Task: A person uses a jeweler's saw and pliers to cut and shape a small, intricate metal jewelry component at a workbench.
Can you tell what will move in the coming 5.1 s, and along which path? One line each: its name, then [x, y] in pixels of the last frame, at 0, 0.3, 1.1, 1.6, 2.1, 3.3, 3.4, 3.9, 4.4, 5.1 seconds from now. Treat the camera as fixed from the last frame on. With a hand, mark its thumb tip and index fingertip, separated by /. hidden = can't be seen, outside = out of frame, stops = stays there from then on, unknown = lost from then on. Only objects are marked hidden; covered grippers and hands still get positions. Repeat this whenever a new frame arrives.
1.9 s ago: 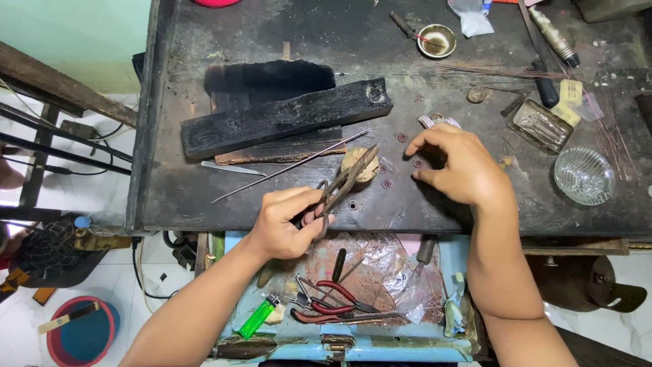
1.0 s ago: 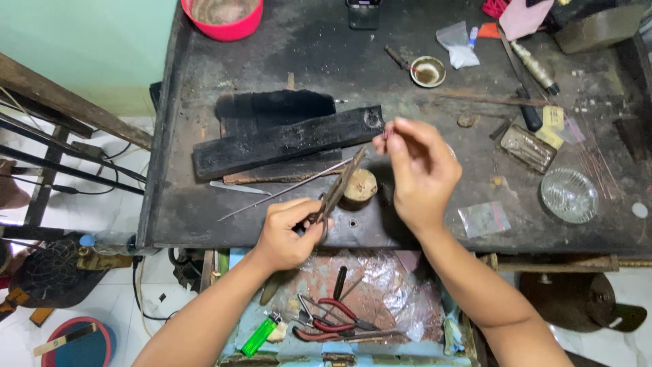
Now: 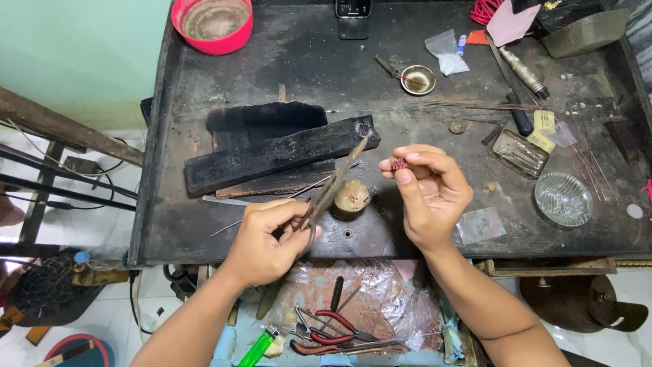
dark metal shears: [329, 192] [331, 190] [344, 202] stops

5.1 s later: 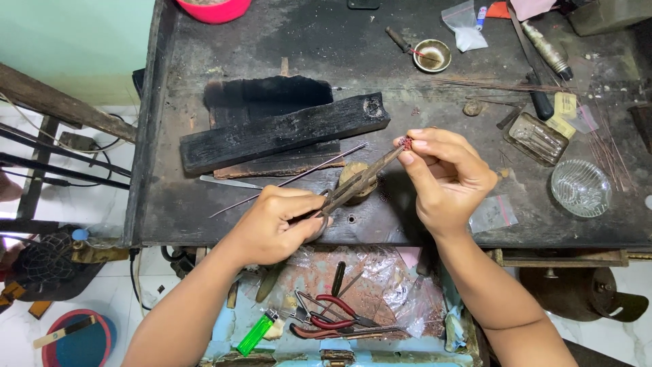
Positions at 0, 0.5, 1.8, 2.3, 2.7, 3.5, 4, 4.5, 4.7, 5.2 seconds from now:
left hand: [317, 218]/[333, 213] [321, 220]/[324, 217] [319, 220]/[327, 212] [320, 219]/[328, 211] [319, 219]/[329, 209] [318, 218]/[325, 213] stops

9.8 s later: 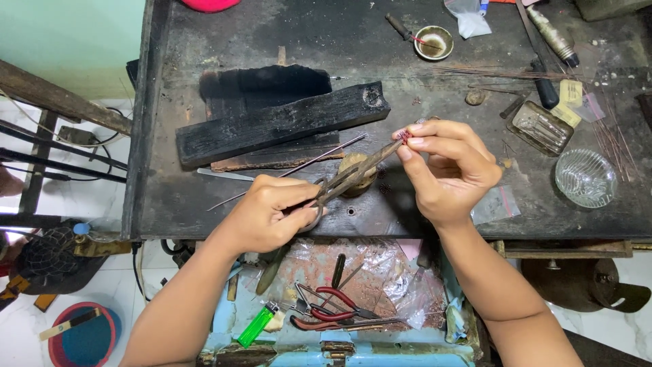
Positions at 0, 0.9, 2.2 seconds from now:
small reddish filigree jewelry piece: [403, 136] [406, 138] [420, 137]
right hand: [402, 143]/[413, 142] [403, 147]/[417, 142] [432, 142]/[442, 138]

